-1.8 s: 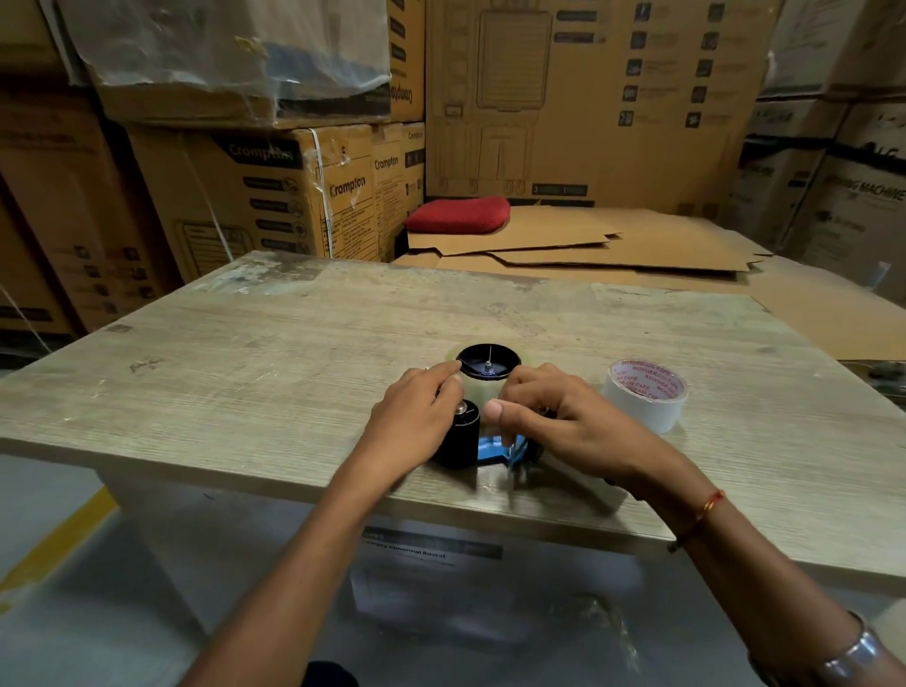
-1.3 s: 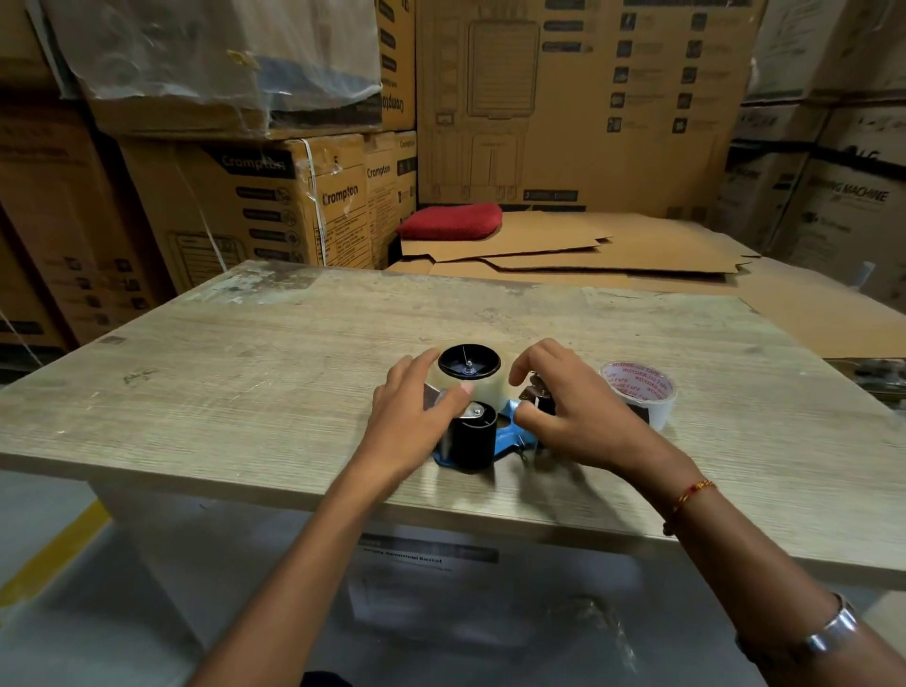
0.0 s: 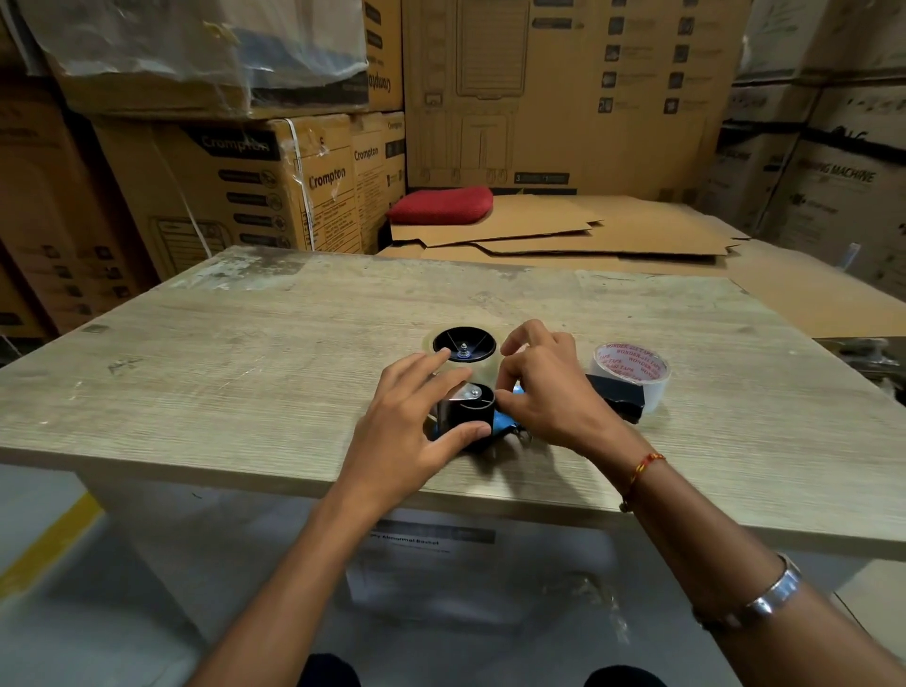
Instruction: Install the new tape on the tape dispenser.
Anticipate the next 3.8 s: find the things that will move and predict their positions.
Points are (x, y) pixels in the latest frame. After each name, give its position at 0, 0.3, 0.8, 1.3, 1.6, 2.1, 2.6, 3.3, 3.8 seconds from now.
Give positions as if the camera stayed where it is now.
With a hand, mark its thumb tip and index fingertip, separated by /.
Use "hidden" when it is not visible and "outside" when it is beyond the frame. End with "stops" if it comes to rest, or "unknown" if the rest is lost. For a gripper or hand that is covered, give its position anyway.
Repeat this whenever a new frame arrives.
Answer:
clear tape roll: (464, 356) (469, 354) (477, 352) (477, 354) (484, 351) (483, 352) (480, 351) stops
left hand: (485, 424)/(469, 366) (486, 422)/(470, 361) (488, 414)/(472, 355) (506, 427)/(479, 423) (490, 421)/(469, 416) (475, 418)/(468, 416) (476, 418)/(470, 426) (441, 422)/(436, 433) (430, 413)/(433, 420)
right hand: (495, 392)/(501, 406) (494, 398)/(502, 411) (490, 404)/(505, 417) (490, 404)/(502, 415) (478, 395)/(487, 411) (497, 368)/(498, 331) (513, 409)/(496, 348) (509, 405)/(492, 348) (499, 412)/(490, 349)

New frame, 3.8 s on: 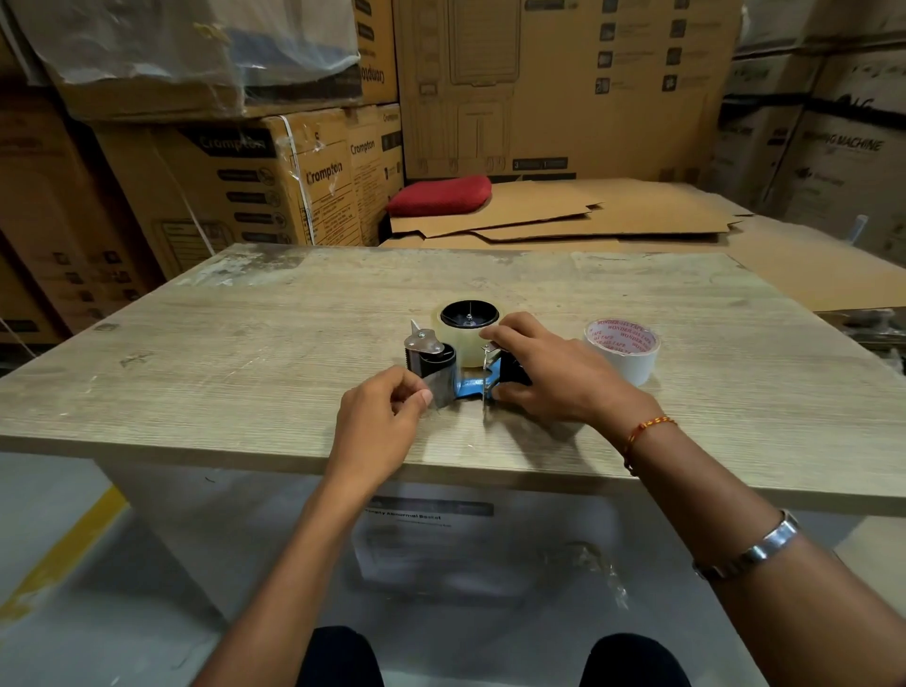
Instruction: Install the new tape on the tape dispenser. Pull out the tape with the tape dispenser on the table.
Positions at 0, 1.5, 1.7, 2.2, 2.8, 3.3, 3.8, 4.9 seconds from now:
blue and black tape dispenser: (477, 377) (472, 375) (472, 374) (472, 375) (463, 375) (469, 372) (474, 355) (476, 201)
clear tape roll: (469, 329) (463, 327) (464, 325) (459, 325) (455, 324) (455, 323) (456, 314) (476, 162)
left hand: (426, 391)/(428, 398) (378, 376)/(376, 385) (390, 362)/(391, 369) (394, 373)/(396, 374) (397, 369)/(394, 366) (391, 369)/(396, 365) (393, 326)/(404, 317) (390, 158)/(404, 181)
right hand: (493, 389)/(482, 329) (494, 390)/(490, 334) (495, 392)/(489, 337) (485, 389)/(470, 336) (466, 383)/(477, 348) (474, 370)/(499, 315) (489, 357)/(500, 376) (491, 208)/(489, 202)

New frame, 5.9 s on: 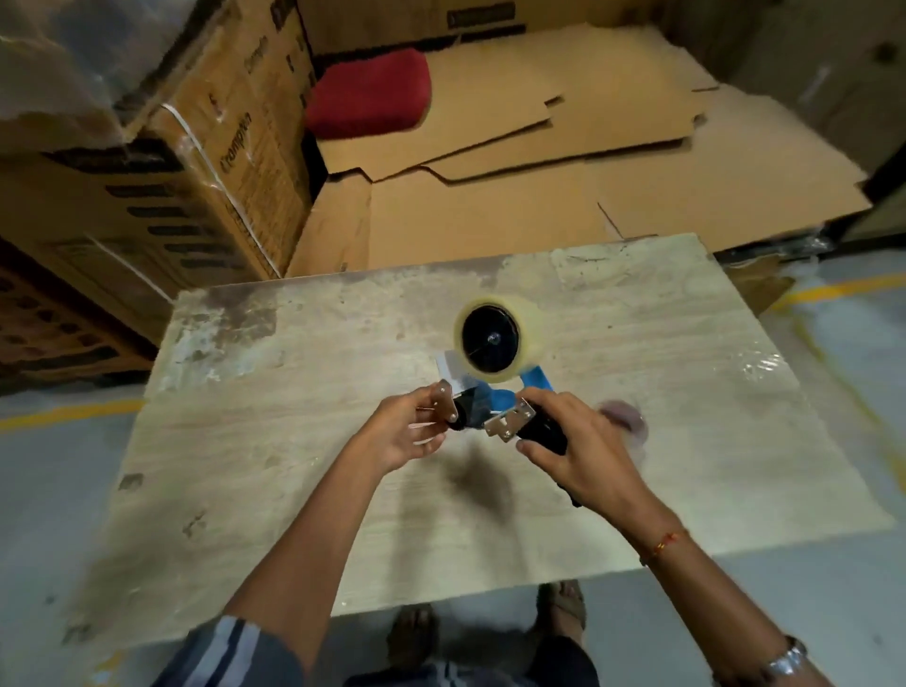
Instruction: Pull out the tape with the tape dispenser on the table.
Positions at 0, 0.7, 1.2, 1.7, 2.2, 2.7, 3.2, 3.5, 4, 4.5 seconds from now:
blue and black tape dispenser: (501, 408) (549, 546) (561, 552) (570, 556) (579, 570) (567, 597) (549, 610) (547, 627) (554, 657) (560, 673)
clear tape roll: (495, 337) (557, 474) (572, 476) (590, 473) (601, 488) (588, 535) (562, 550) (568, 575) (578, 606) (584, 616)
left hand: (448, 392)/(446, 408) (487, 491)/(493, 489) (502, 494)/(504, 504) (527, 529)/(512, 551) (507, 534)/(508, 523) (525, 512)/(523, 522) (526, 516)/(535, 452) (537, 528)/(541, 451) stops
right hand: (519, 445)/(519, 394) (549, 605)/(555, 548) (561, 606)/(568, 551) (571, 607)/(584, 553) (581, 625)/(595, 570) (559, 661)/(571, 616) (546, 673)/(553, 620) outside/(554, 628) outside/(568, 672) outside/(572, 684)

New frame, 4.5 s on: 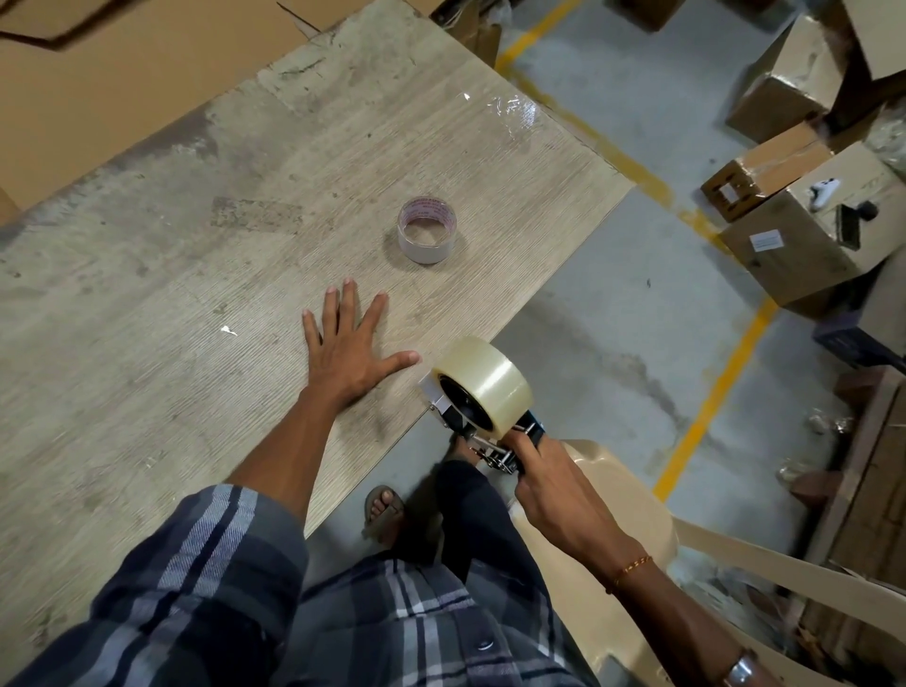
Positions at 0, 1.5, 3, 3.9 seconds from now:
blue and black tape dispenser: (488, 435) (498, 419) (470, 150) (335, 192)
clear tape roll: (483, 385) (500, 350) (440, 102) (292, 154)
left hand: (419, 353)/(378, 289) (412, 367)/(418, 354) (422, 110)/(400, 133) (294, 208)/(296, 215)
right hand: (527, 470)/(500, 434) (525, 456)/(513, 415) (493, 163)/(491, 114) (364, 187)/(344, 154)

